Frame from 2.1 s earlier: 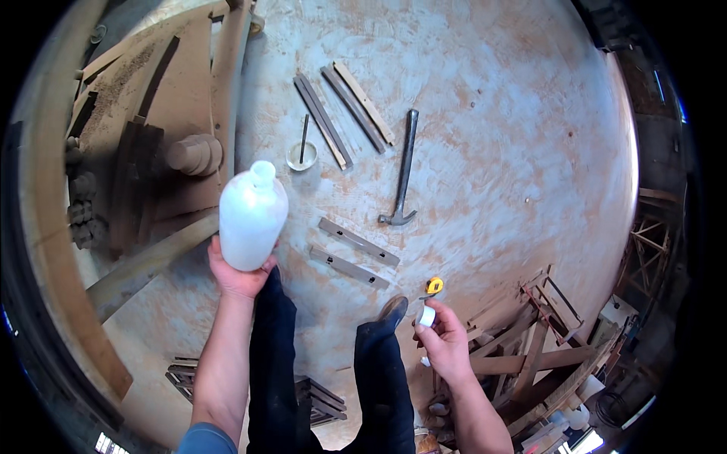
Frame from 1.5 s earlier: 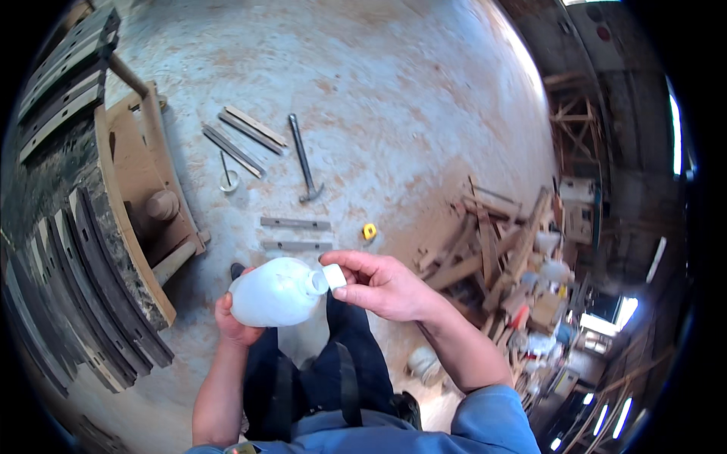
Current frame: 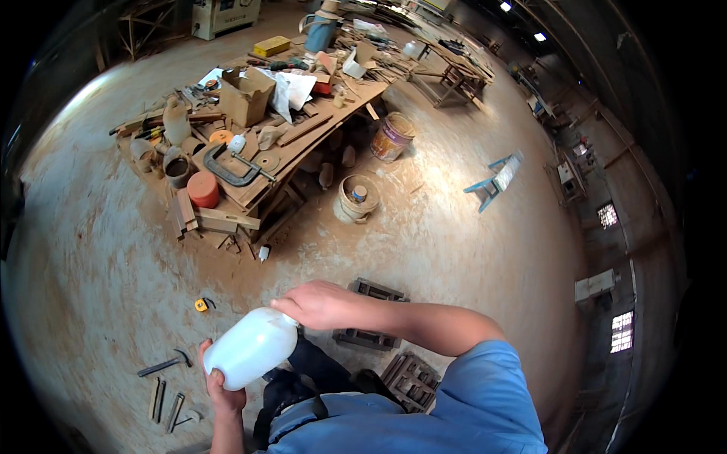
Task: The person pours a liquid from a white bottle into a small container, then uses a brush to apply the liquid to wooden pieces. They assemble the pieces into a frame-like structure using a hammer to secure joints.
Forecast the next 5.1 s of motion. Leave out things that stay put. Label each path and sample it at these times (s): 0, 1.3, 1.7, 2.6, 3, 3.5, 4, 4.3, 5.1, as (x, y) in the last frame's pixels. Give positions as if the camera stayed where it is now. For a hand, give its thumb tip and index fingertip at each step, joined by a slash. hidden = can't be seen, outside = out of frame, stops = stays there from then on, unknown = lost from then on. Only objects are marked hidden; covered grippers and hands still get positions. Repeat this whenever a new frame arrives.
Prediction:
large white plastic bottle: (251, 347) (337, 257) (332, 215) (337, 166) (368, 147) (381, 131) (368, 120) (372, 111) (364, 82)
left hand: (212, 368)/(212, 341) (299, 231)/(322, 243) (292, 191)/(315, 203) (314, 143)/(315, 150) (352, 125)/(347, 134) (359, 108)/(361, 121) (346, 104)/(342, 112) (346, 95)/(353, 105) (314, 191)/(307, 198)
right hand: (280, 308)/(284, 305) (379, 225)/(377, 211) (367, 170)/(366, 173) (374, 128)/(372, 132) (397, 114)/(396, 118) (405, 103)/(403, 103) (393, 87)/(390, 90) (390, 79)/(391, 82) (368, 68)/(374, 69)

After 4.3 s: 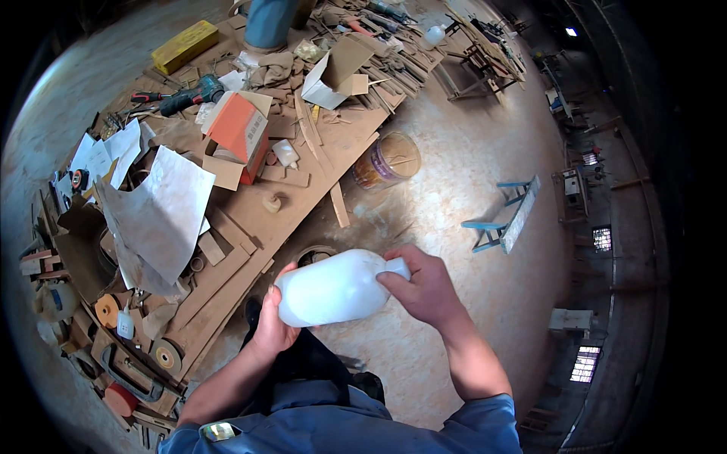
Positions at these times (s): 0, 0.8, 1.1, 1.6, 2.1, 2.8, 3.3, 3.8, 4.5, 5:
large white plastic bottle: (334, 288) (349, 129) (354, 126) (349, 128) (349, 128) (349, 128) (349, 128) hidden hidden hidden
white bottle cap: (398, 269) hidden hidden hidden (361, 107) (361, 107) (361, 107) hidden hidden hidden
small yellowish squeeze bottle: (271, 202) (271, 202) (271, 202) (271, 202) (271, 202) (231, 313) outside outside outside outside
left hand: (271, 287)/(296, 266) (241, 386)/(235, 381) (261, 401)/(256, 399) (267, 417)/(261, 415) (252, 338)/(243, 327) (234, 423)/(219, 412) outside outside outside outside
right hand: (382, 272)/(387, 259) (360, 109)/(373, 107) (361, 101)/(372, 91) (370, 109)/(368, 104) (304, 221)/(310, 204) (250, 315)/(240, 304) outside outside outside (116, 446)/(116, 442)

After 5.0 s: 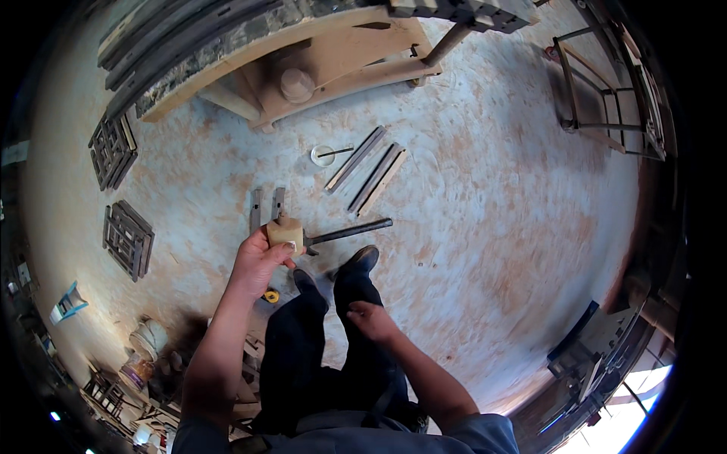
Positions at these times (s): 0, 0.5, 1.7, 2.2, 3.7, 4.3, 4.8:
small yellowish squeeze bottle: (284, 235) (296, 201) (305, 168) stops
left hand: (290, 246)/(291, 226) (299, 205)/(297, 197) (307, 168)/(307, 168) stops
right hand: (349, 314)/(350, 307) (347, 206)/(345, 205) (320, 231)/(321, 223) (320, 230)/(324, 224) (321, 228)/(325, 223) stops

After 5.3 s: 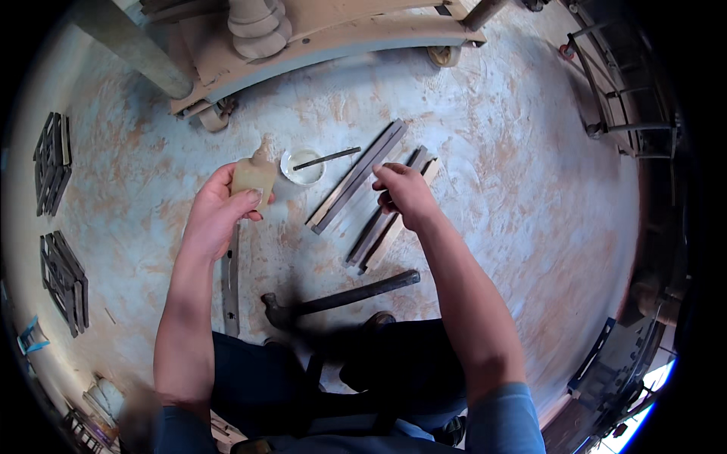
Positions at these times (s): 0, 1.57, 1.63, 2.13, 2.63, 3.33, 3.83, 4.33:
small yellowish squeeze bottle: (253, 182) (179, 206) (179, 205) hidden hidden hidden (172, 203) (169, 200)
thin dark stirring stick: (327, 158) (306, 159) (301, 155) (306, 155) (303, 153) (308, 155) (304, 155) (300, 157)
left hand: (255, 190)/(255, 169) (178, 219)/(174, 186) (178, 218)/(176, 185) unknown
right hand: (372, 171)/(376, 172) (308, 157)/(312, 157) (305, 152)/(307, 152) (312, 152)/(315, 154) (308, 155)/(312, 157) (311, 148)/(317, 150) (306, 153)/(310, 154) (309, 154)/(313, 158)

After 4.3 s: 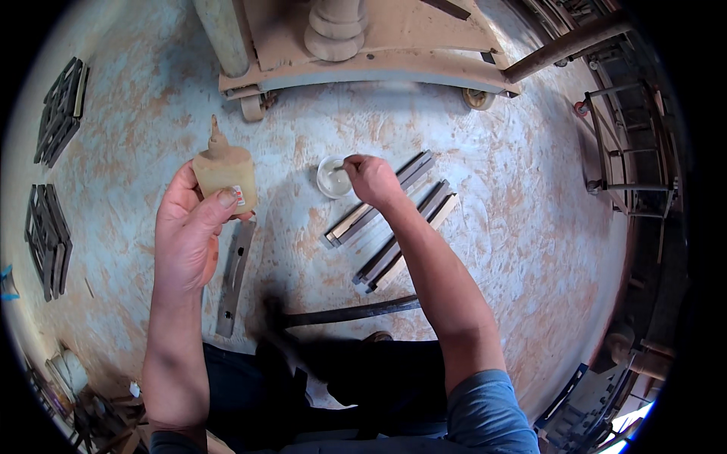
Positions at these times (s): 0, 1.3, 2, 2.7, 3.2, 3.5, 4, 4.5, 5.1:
small yellowish squeeze bottle: (225, 178) (225, 176) (228, 175) (244, 176) (243, 176) (233, 175) (229, 176) (244, 173) (265, 172)
left hand: (227, 193)/(224, 155) (230, 188)/(223, 156) (233, 188)/(228, 156) (248, 191)/(244, 158) (245, 191)/(246, 156) (236, 188)/(236, 157) (229, 192)/(227, 157) (247, 190)/(243, 155) (271, 187)/(269, 151)

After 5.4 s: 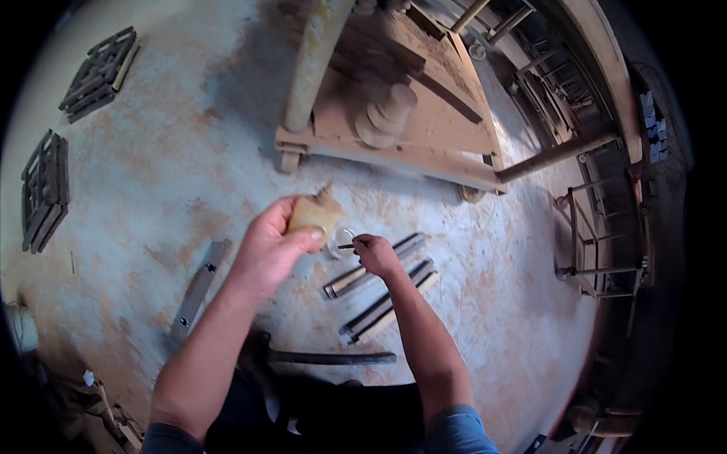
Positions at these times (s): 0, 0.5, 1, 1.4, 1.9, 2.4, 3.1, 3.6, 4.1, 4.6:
small yellowish squeeze bottle: (315, 218) (306, 217) (303, 207) (257, 253) hidden hidden hidden hidden hidden hidden
thin dark stirring stick: (346, 246) (353, 241) (359, 244) (366, 251) stops
left hand: (318, 230)/(320, 203) (308, 228)/(307, 201) (305, 220)/(301, 187) (266, 265)/(249, 226) unknown
right hand: (357, 241)/(356, 243) (372, 234)/(367, 237) (395, 231)/(390, 235) (410, 286)/(409, 285) outside/(412, 446) (474, 422)/(469, 408) unknown

